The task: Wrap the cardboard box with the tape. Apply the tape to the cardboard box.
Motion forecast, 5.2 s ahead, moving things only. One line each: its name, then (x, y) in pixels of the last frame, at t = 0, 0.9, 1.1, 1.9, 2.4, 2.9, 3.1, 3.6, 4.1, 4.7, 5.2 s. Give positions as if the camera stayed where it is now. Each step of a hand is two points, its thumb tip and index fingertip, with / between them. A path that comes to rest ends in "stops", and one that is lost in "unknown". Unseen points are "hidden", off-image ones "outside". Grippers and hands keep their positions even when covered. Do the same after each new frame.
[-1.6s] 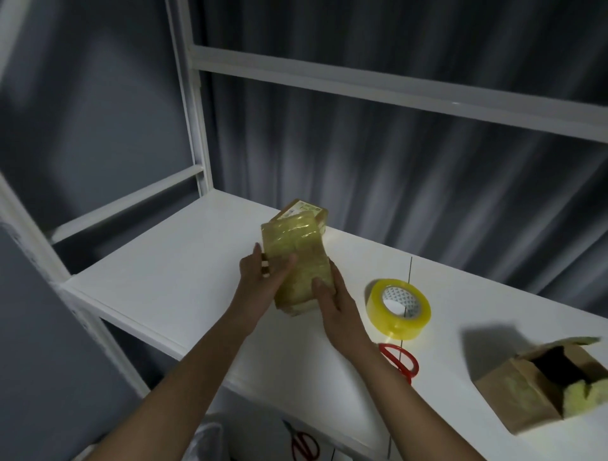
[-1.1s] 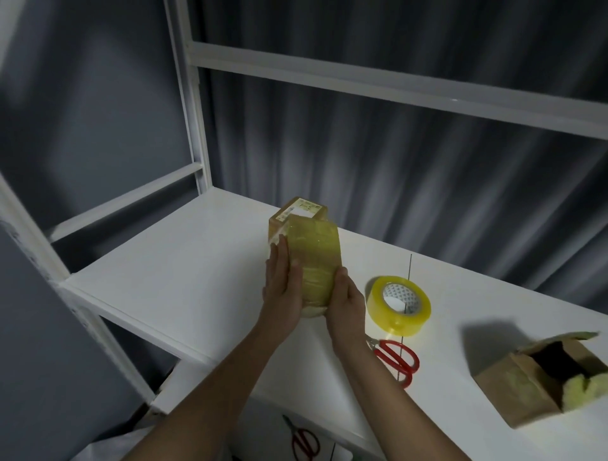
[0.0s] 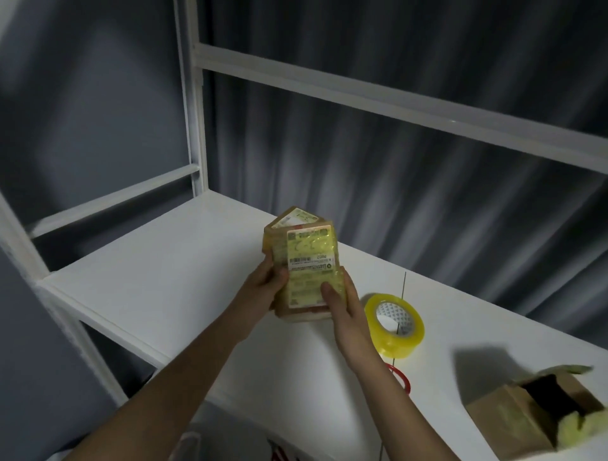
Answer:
tape-wrapped box with yellow-green label: (307, 270) (313, 248) (313, 234) (317, 241) stops
brown sealed box with white label: (290, 220) (269, 226) stops
cardboard box with loose flaps: (537, 415) (537, 415) (537, 415) (523, 408) (367, 337) (308, 306) (310, 313) (296, 307) (286, 292) (294, 300) (291, 301)
left hand: (288, 266)/(295, 248) (275, 247)/(276, 219) (332, 243)/(331, 221) (590, 421)/(579, 401) (406, 362)/(405, 351) (306, 303)/(305, 292) (298, 299)/(300, 291) (272, 283)/(275, 281) (286, 290)/(279, 278) (278, 297)/(280, 293) (284, 298)/(290, 296)
right hand: (325, 282)/(327, 265) (327, 238)/(347, 241) (365, 267)/(373, 244) outside/(600, 418) (431, 363)/(412, 352) (322, 316)/(316, 312) (320, 318)/(312, 312) (342, 285)/(312, 268) (288, 292)/(288, 291) (299, 287)/(289, 288) (298, 293)/(291, 295)

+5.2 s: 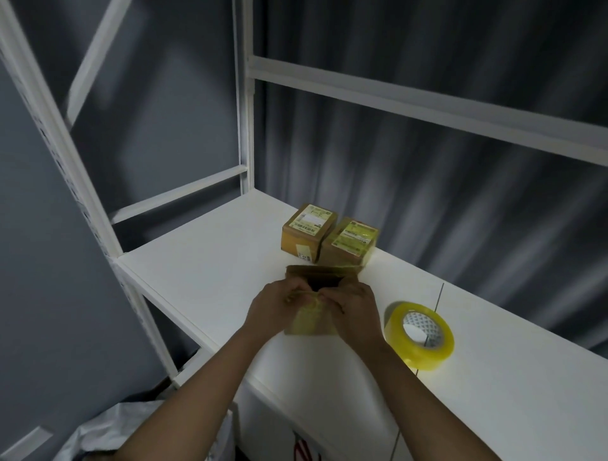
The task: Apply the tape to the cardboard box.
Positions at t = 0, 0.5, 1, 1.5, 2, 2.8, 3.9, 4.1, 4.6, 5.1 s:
yellow tape roll: (420, 335) (420, 335) (420, 335) (421, 336) (428, 340) (438, 356) (446, 361) stops
red-handled scissors: (403, 393) (403, 393) (409, 395) (441, 417) stops
left hand: (308, 296)/(314, 296) (306, 286)/(305, 284) (398, 329)/(396, 309) (377, 337)/(386, 322) (387, 334)/(393, 331) (405, 342)/(403, 333) (408, 345)/(408, 335) (411, 345)/(411, 334) (412, 343)/(410, 327) (407, 334)/(405, 334)
right hand: (322, 294)/(316, 295) (398, 309)/(385, 292) (411, 405)/(409, 384) (416, 363)/(413, 330) (430, 369)/(424, 351) (434, 388)/(437, 359) (436, 394)/(440, 368) (437, 394)/(440, 366) (439, 395)/(440, 368) (434, 397)/(436, 371)

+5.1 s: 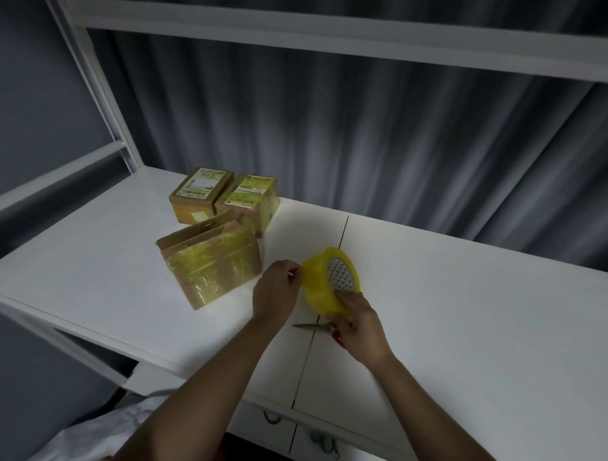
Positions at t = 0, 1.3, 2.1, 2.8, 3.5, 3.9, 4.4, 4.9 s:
yellow tape roll: (331, 281) (328, 272) (335, 267) stops
red-handled scissors: (331, 331) (331, 331) (331, 331) (337, 327) (321, 264) (304, 284) (313, 329) (299, 313)
left hand: (298, 268)/(299, 269) (284, 275)/(287, 278) (275, 290)/(265, 296) (273, 295)/(268, 297) (269, 293)/(267, 297) (262, 290)/(261, 294) (244, 273)/(242, 278) (163, 278)/(160, 283)
right hand: (333, 316)/(333, 293) (327, 299)/(326, 278) (323, 292)/(324, 275) (340, 326)/(346, 308) (321, 244)/(302, 231) (297, 256)/(309, 272) (293, 300)/(303, 286) (224, 262)/(224, 244)

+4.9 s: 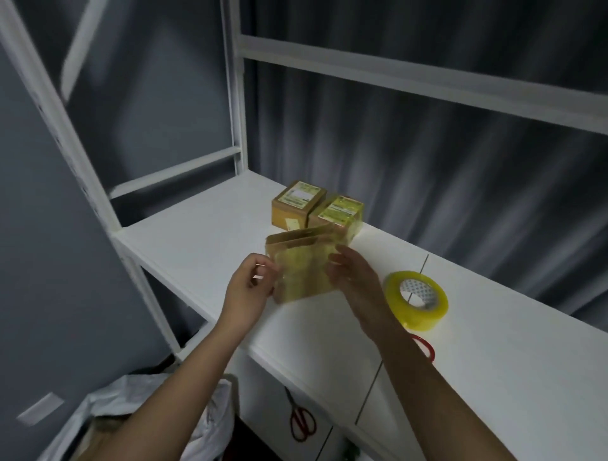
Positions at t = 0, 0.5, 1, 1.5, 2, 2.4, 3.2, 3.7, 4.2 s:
cardboard box with loose flaps: (305, 264) (305, 264) (303, 261) (301, 265) (308, 267) (312, 265) (312, 263) (301, 279) (303, 256)
left hand: (276, 266)/(276, 270) (265, 243)/(272, 235) (294, 255)/(300, 249) (304, 265)/(298, 248) (299, 256)/(294, 255) (283, 264)/(293, 249) (287, 269)/(293, 266) (255, 249)/(276, 245) (293, 246)/(293, 228)
right hand: (327, 266)/(330, 250) (359, 238)/(359, 231) (319, 246)/(319, 239) (304, 245)/(301, 243) (329, 214)/(319, 210) (319, 285)/(303, 278) (314, 267)/(315, 264) (337, 259)/(313, 238) (305, 252)/(307, 255)

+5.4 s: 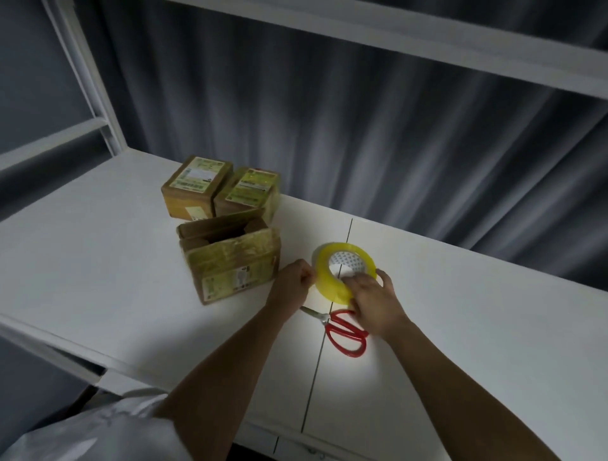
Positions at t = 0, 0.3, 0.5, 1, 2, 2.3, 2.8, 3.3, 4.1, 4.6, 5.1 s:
yellow tape roll: (345, 272) (360, 263) stops
red-handled scissors: (338, 328) (338, 328) (338, 328) (344, 338) (339, 279) (342, 308) (348, 321) stops
left hand: (310, 276)/(311, 279) (298, 296)/(299, 298) (288, 287)/(293, 288) (285, 293)/(290, 284) (285, 298)/(289, 281) (283, 285)/(285, 272) (254, 293)/(263, 277) (184, 300)/(198, 275) (153, 258)/(158, 229) (226, 284)/(211, 240) (223, 259)/(213, 252)
right hand: (352, 303)/(340, 271) (335, 272)/(348, 258) (331, 307)/(348, 301) (353, 335)/(351, 324) (345, 260)/(347, 266) (366, 306)/(360, 304) (311, 255)/(298, 263) (247, 251)/(246, 245) (265, 197)/(255, 193) (228, 233)/(217, 236) (228, 221)/(216, 186)

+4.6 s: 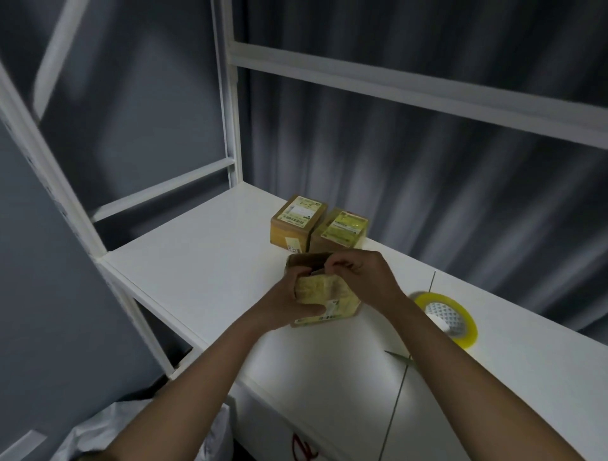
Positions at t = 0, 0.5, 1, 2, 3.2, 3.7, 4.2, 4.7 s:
cardboard box with loose flaps: (322, 289) (327, 291) (331, 289) (331, 293) (334, 293) (329, 295) (339, 294) (330, 298)
yellow tape roll: (446, 320) (446, 320) (446, 320) (446, 320) (446, 320) (439, 320) (434, 307) (428, 302)
left hand: (326, 311)/(313, 270) (323, 288)/(311, 280) (307, 285)/(315, 286) (310, 299)/(316, 297) (328, 290)/(319, 279) (336, 294)/(310, 286) (356, 296)/(331, 256) (424, 293)/(422, 262)
right hand: (332, 266)/(324, 268) (332, 256)/(327, 225) (330, 297)/(312, 281) (342, 300)/(341, 293) (355, 296)/(352, 290) (413, 334)/(427, 308) (422, 329)/(430, 312) (413, 328)/(422, 306)

